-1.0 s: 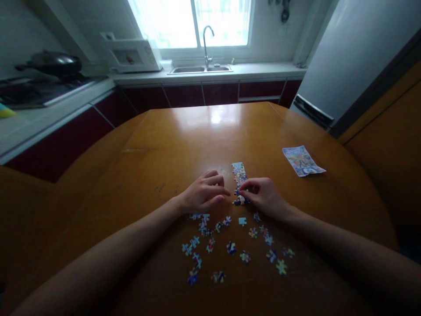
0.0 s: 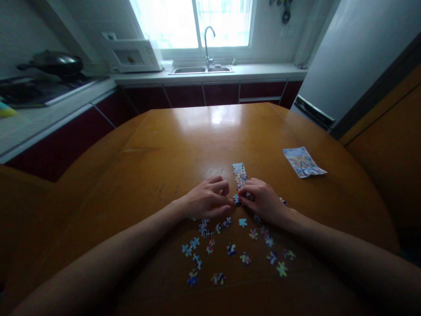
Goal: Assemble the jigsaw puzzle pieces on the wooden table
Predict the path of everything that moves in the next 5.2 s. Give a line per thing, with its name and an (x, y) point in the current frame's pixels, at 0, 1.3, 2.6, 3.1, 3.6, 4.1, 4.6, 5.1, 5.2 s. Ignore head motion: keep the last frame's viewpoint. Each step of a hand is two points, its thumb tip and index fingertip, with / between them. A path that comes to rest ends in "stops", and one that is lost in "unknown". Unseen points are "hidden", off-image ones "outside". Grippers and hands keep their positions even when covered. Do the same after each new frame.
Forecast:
left hand: (230, 209)/(235, 208) (229, 200)/(236, 200) (221, 178)/(226, 181) (224, 181)/(228, 184) (224, 181)/(229, 184) (218, 173)/(224, 173) (219, 176)/(224, 180) stops
right hand: (240, 197)/(240, 200) (247, 195)/(238, 199) (269, 177)/(261, 176) (266, 176)/(264, 176) (266, 174)/(264, 176) (261, 174)/(261, 173) (199, 264)/(201, 261) (201, 266)/(197, 263) (201, 270)/(199, 272)

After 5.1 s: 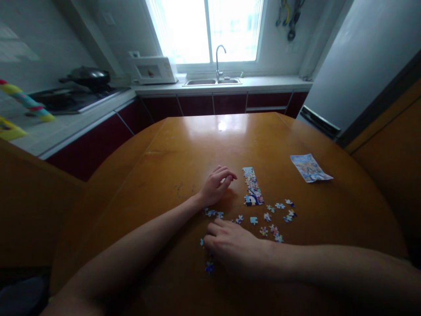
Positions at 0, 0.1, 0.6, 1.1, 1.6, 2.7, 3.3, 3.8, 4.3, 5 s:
blue patterned puzzle piece: (210, 255) (209, 251) (252, 187) (247, 191) (245, 193) (248, 192) stops
left hand: (233, 176)/(236, 181) (232, 176)/(235, 181) (236, 188)/(241, 188) (238, 200)/(246, 200) (241, 206)/(249, 203) (241, 205)/(251, 203) (239, 203)/(250, 198) (240, 198)/(246, 197) (238, 196)/(246, 196) (233, 178)/(237, 177)
right hand: (217, 255)/(213, 253) (217, 259)/(215, 260) (252, 187)/(251, 189) (250, 190)/(247, 192) (248, 193)/(246, 195) (254, 185)/(249, 185) (255, 192)/(247, 197) (254, 192)/(247, 198) (254, 192)/(248, 199) (283, 172)/(275, 177)

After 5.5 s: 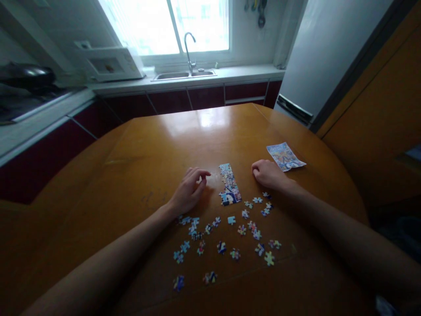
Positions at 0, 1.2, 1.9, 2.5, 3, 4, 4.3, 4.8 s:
left hand: (205, 179)/(209, 178) (203, 178)/(208, 177) (203, 178)/(208, 176) (203, 178)/(208, 177) (204, 180)/(209, 180) (207, 184)/(212, 186) stops
right hand: (256, 171)/(254, 177) (255, 170)/(252, 169) (246, 170)/(243, 170) (249, 168)/(245, 168) (248, 167)/(245, 168) (248, 167)/(246, 169) (248, 168)/(245, 168) (252, 185)/(248, 186)

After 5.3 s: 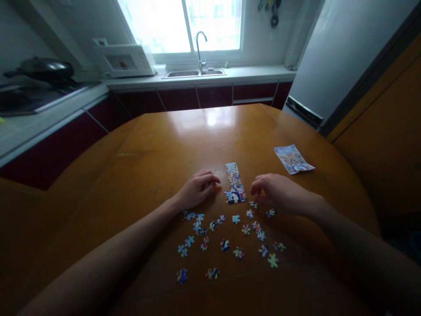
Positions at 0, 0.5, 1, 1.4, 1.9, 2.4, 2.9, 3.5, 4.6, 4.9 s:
yellowish multicolored puzzle piece: (246, 229) (245, 230) (244, 230) (246, 196) (259, 185) (258, 188) stops
right hand: (259, 198)/(255, 201) (248, 231)/(248, 229) (255, 231)/(252, 234) (251, 200)/(245, 198) (262, 186)/(259, 185) (263, 181)/(261, 183) (265, 169)/(262, 172) (262, 172)/(259, 174) (263, 185)/(259, 186) (262, 185)/(259, 187)

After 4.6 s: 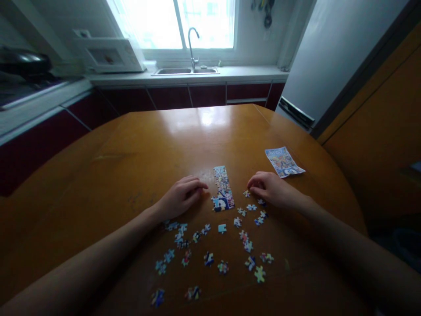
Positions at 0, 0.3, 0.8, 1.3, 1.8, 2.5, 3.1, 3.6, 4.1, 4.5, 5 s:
right hand: (253, 190)/(249, 192) (252, 190)/(248, 192) (251, 189)/(250, 192) (250, 189)/(250, 191) (250, 188)/(251, 191) (249, 187)/(250, 191) (249, 187)/(252, 191) (250, 186)/(252, 191) (249, 186)/(252, 190) (250, 186)/(251, 190) (244, 198)/(243, 198)

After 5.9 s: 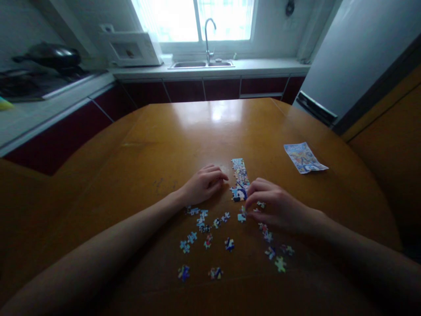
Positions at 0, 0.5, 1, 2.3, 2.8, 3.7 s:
green and pink puzzle piece: (244, 210) (235, 182) stops
left hand: (223, 181)/(228, 182) (222, 182)/(229, 182) (226, 191)/(235, 187) (226, 189)/(233, 186) (225, 189)/(233, 187) (219, 177)/(226, 175)
right hand: (249, 213)/(249, 213) (236, 182)/(236, 182) (235, 185)/(236, 185) (240, 181)/(235, 190) (244, 181)/(234, 189) (254, 162)/(247, 165)

